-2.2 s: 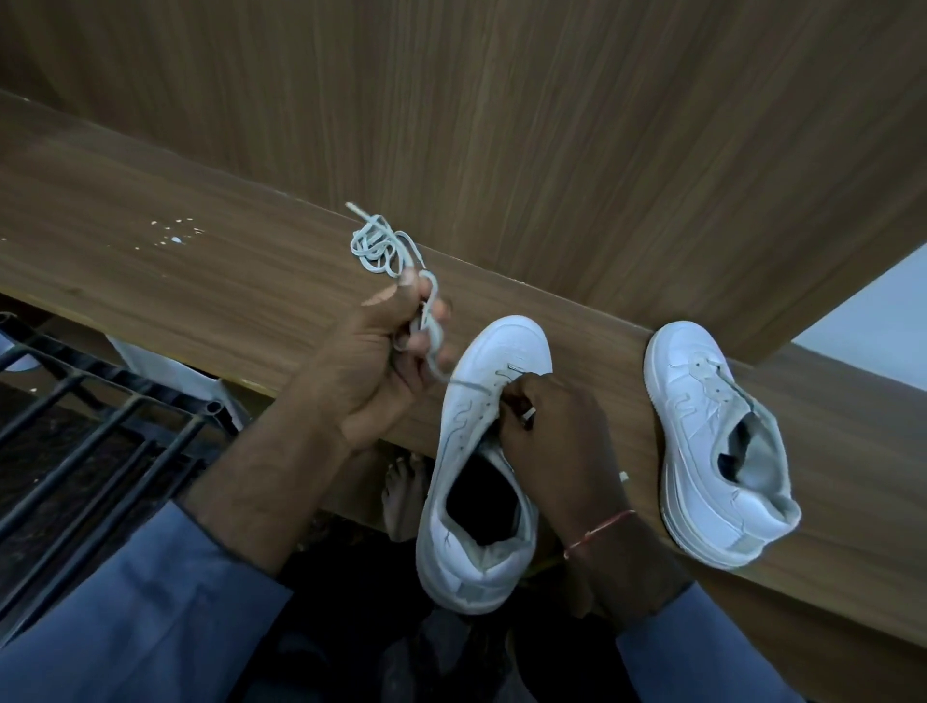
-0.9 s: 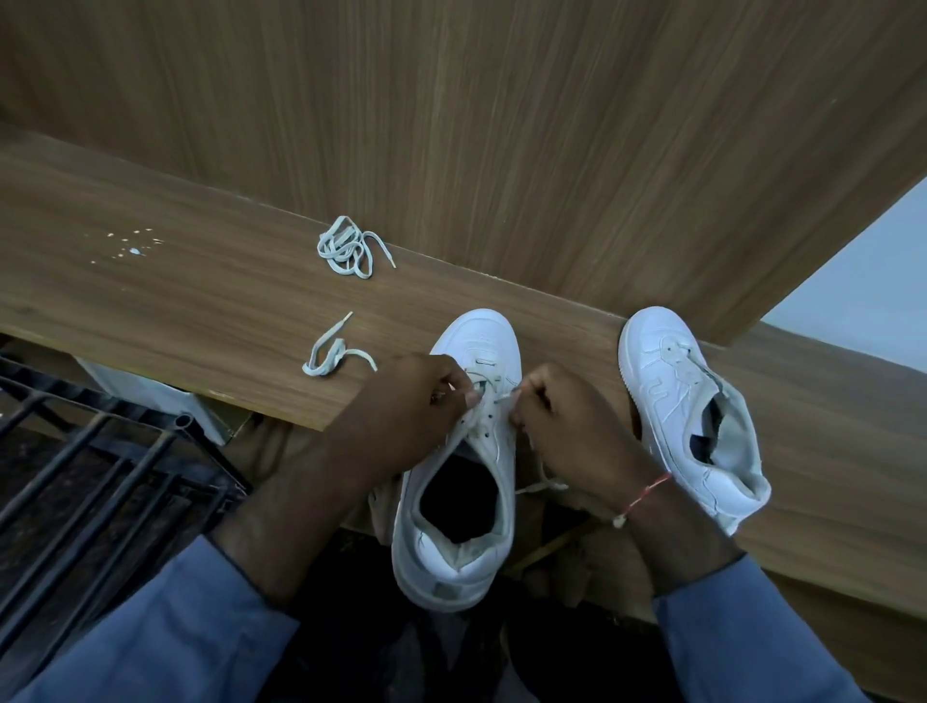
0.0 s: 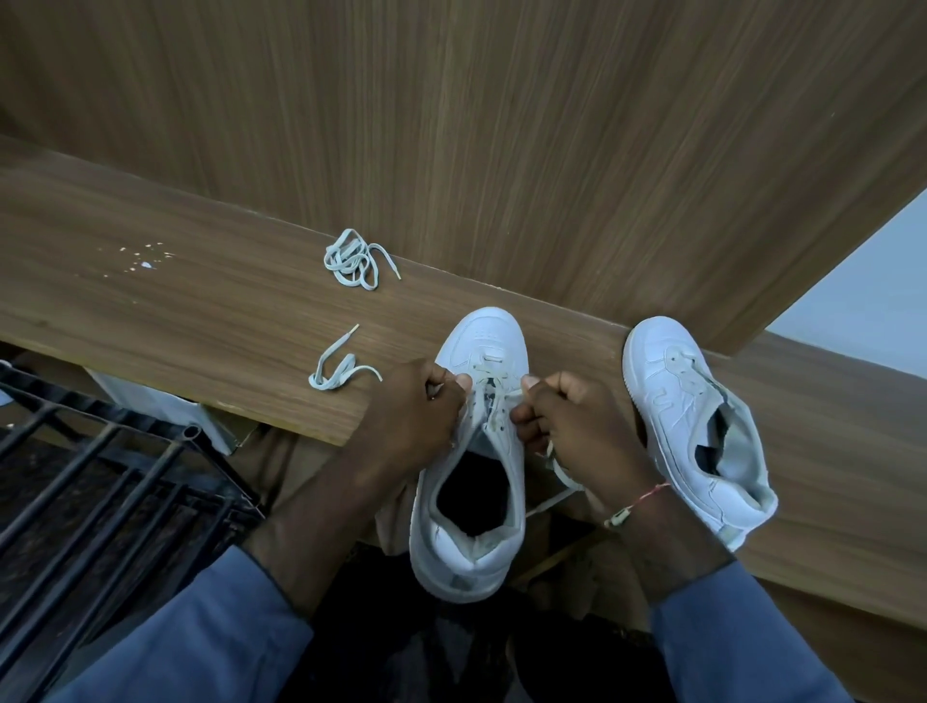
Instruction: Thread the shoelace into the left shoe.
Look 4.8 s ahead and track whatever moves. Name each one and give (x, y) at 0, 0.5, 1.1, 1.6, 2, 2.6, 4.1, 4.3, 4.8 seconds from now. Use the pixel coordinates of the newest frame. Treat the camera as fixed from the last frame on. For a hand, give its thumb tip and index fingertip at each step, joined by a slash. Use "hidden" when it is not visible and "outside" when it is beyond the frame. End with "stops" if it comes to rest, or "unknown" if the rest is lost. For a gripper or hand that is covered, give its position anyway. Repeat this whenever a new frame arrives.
white shoelace: (490, 388) (484, 364) (485, 373) (440, 350) (468, 378) (454, 377) (472, 388) (473, 391) (463, 389)
left hand: (466, 370)/(458, 399) (435, 331)/(453, 314) (500, 381)/(513, 361) (347, 293)/(346, 308) (477, 348)/(484, 389) (458, 364)/(454, 389) (477, 414)/(472, 396) (476, 407)/(468, 394) (477, 403)/(472, 383)
right hand: (522, 374)/(519, 405) (547, 376)/(542, 374) (501, 370)/(493, 394) (529, 382)/(504, 356) (490, 371)/(496, 367) (475, 430)/(484, 392) (554, 339)/(549, 349) (548, 355)/(537, 366) (522, 387)/(515, 396)

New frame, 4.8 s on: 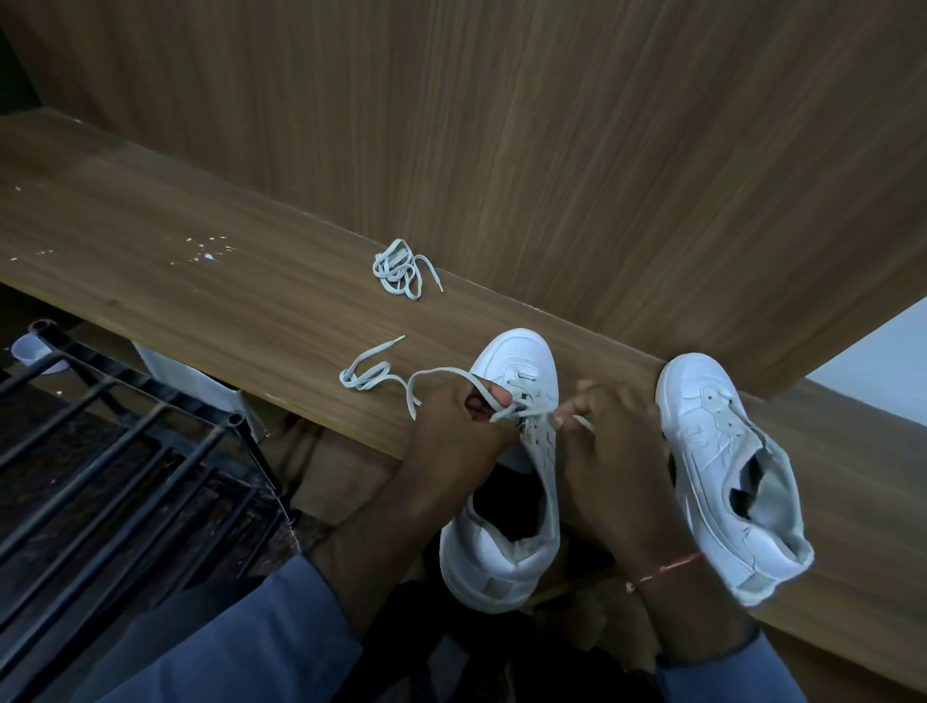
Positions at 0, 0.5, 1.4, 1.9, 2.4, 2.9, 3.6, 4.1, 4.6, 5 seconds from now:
white shoelace: (504, 407) (506, 409) (514, 417) (523, 418) (519, 411) (521, 406) (507, 376) (556, 403) (504, 383) (529, 412)
left hand: (516, 423)/(513, 402) (513, 425)/(511, 410) (510, 418)/(516, 388) (507, 418)/(515, 406) (508, 413)/(512, 414) (527, 424)/(528, 396) (460, 357)/(469, 340) (576, 430)/(582, 407) (453, 340)/(452, 336) (534, 395)/(548, 398)
right hand: (562, 411)/(555, 419) (538, 430)/(525, 441) (579, 382)/(559, 400) (566, 397)/(552, 419) (558, 376)/(542, 437) (563, 382)/(550, 423) (642, 378)/(630, 384) (587, 377)/(569, 384) (632, 376)/(619, 376) (560, 404)/(542, 393)

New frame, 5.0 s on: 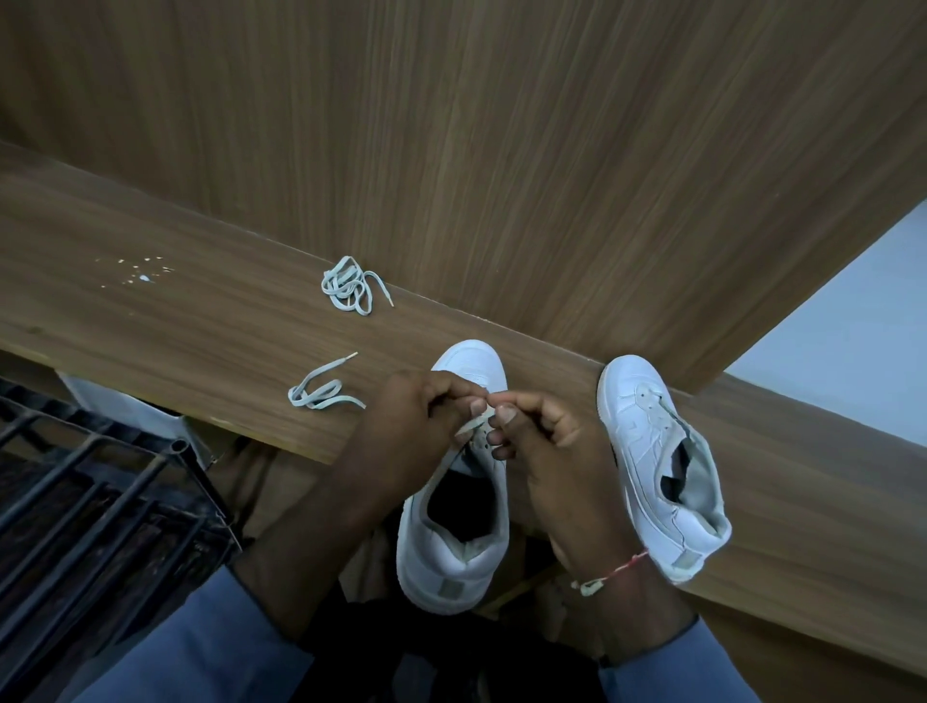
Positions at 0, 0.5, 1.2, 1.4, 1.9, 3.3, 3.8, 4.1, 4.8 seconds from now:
white shoelace: (475, 417) (467, 418) (420, 412) (417, 414) (419, 413) (481, 423) (470, 417) (497, 431) (491, 429)
left hand: (480, 402)/(492, 404) (477, 422)/(481, 428) (483, 433)/(480, 451) (488, 429)/(485, 443) (486, 434)/(487, 448) (475, 435)/(502, 428) (467, 427)/(491, 425) stops
right hand: (504, 408)/(486, 399) (478, 470)/(482, 448) (497, 448)/(490, 455) (499, 446)/(487, 458) (514, 456)/(497, 457) (576, 406)/(557, 409) (501, 457)/(487, 473) (591, 372)/(585, 381) (536, 395)/(520, 430)

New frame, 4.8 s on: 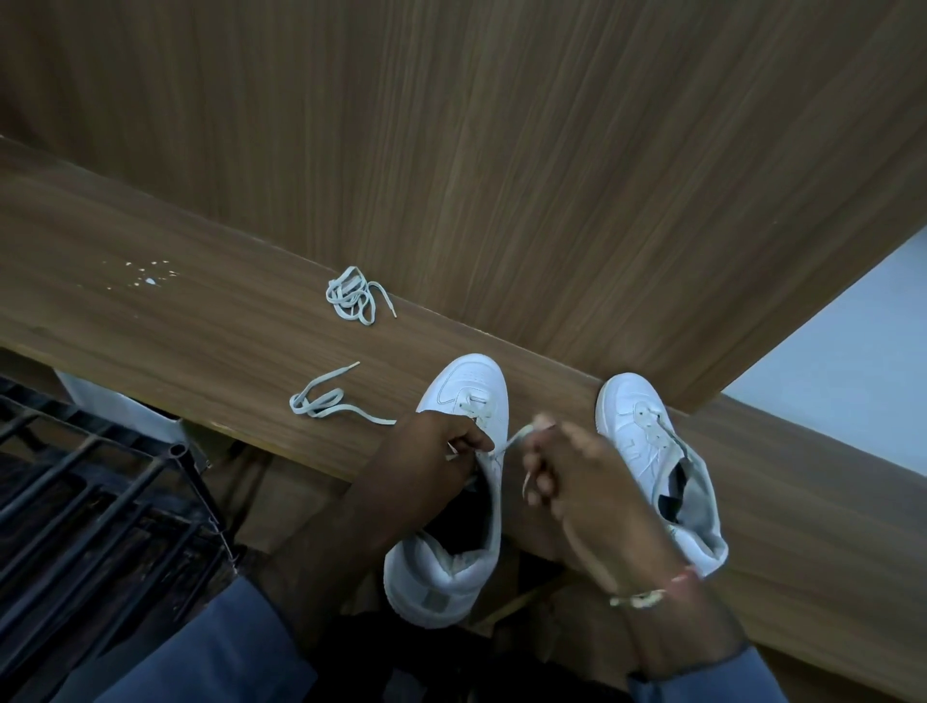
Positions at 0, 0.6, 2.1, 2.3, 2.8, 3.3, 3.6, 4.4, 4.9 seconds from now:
white shoelace: (492, 444) (473, 443) (478, 445) (481, 448) (506, 448) (494, 454) (496, 451) (456, 425) (428, 389)
left hand: (471, 446)/(495, 441) (478, 463)/(495, 447) (492, 452)/(498, 444) (504, 465)/(497, 442) (498, 446)/(491, 445) (505, 442)/(503, 434) (504, 454)/(500, 429) (425, 403)/(410, 457) (507, 446)/(523, 442)
right hand: (538, 411)/(522, 446) (500, 453)/(504, 480) (484, 444)/(481, 462) (497, 441)/(488, 442) (639, 409)/(637, 408) (509, 474)/(502, 473) (569, 436)/(550, 454) (487, 442)/(506, 491) (523, 429)/(499, 389)

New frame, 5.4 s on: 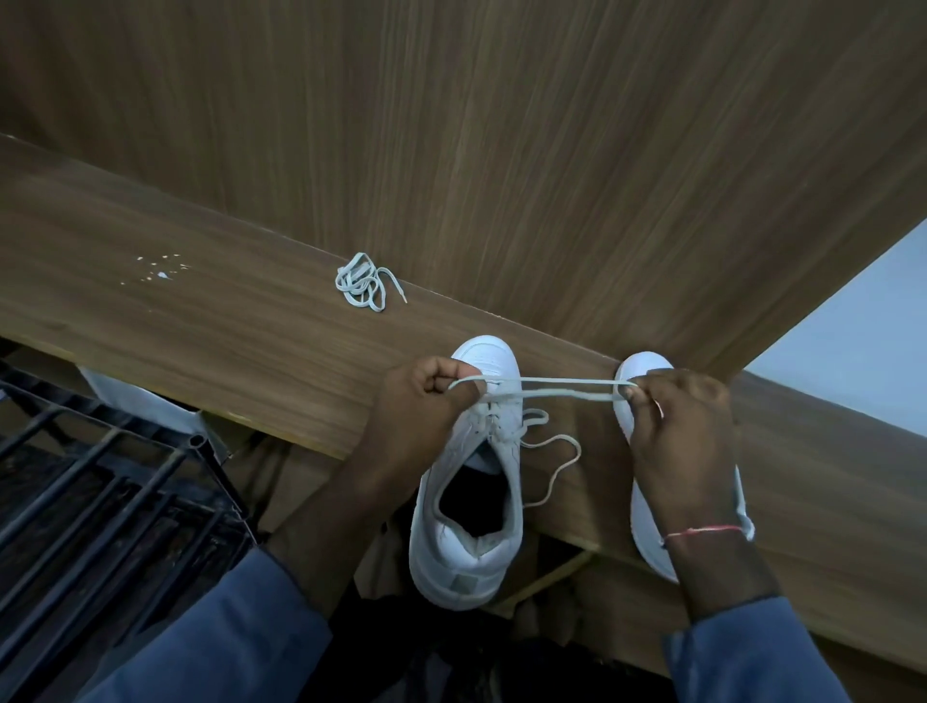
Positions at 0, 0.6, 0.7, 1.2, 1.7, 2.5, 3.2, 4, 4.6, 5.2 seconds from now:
white shoelace: (529, 396) (526, 408) (528, 409) (474, 388) (511, 412) (474, 377) (470, 385) (442, 374) (506, 407) (534, 443)
left hand: (481, 382)/(479, 380) (442, 331)/(448, 342) (511, 392)/(507, 355) (366, 338)/(363, 326) (514, 422)/(527, 384) (496, 440)/(485, 447) (475, 433)/(468, 434) (487, 451)/(472, 463) (496, 395)/(509, 407) (515, 425)/(522, 424)
right hand: (642, 388)/(635, 398) (605, 387)/(593, 402) (579, 371)/(563, 412) (584, 395)/(572, 410) (530, 399)/(520, 406) (533, 405)/(544, 362) (510, 420)/(519, 392) (506, 416)/(502, 418) (500, 411)/(487, 397) (592, 362)/(563, 382)

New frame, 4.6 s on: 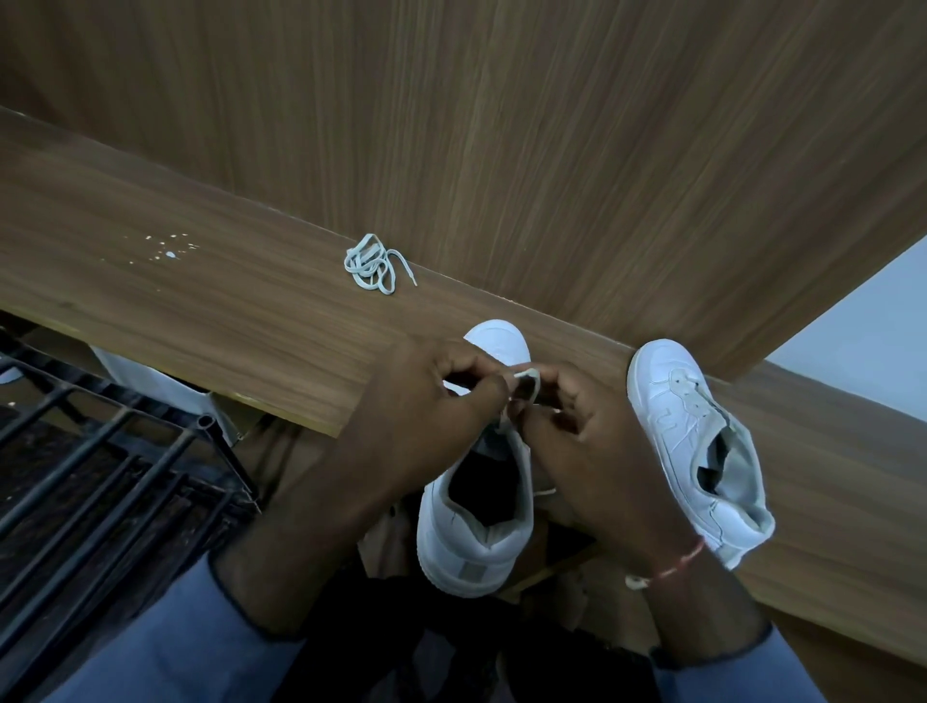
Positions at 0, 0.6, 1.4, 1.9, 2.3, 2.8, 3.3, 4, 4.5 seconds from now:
white sneaker: (479, 459) (481, 459) (481, 462) (483, 460) (484, 460) (480, 460) (481, 459) (503, 458) (502, 471)
white shoelace: (519, 391) (547, 429) (538, 452) (553, 420) (538, 431) (547, 419) (536, 429) (563, 419) (557, 415)
left hand: (509, 378)/(522, 392) (527, 410)/(534, 410) (504, 402)/(510, 429) (529, 405)/(515, 423) (528, 418)/(530, 410) (524, 412)/(495, 379) (509, 438)/(510, 390) (497, 412)/(505, 398) (516, 429)/(509, 410)
right hand: (512, 396)/(498, 381) (610, 346)/(579, 366) (516, 399)/(498, 429) (559, 361)/(531, 377) unknown

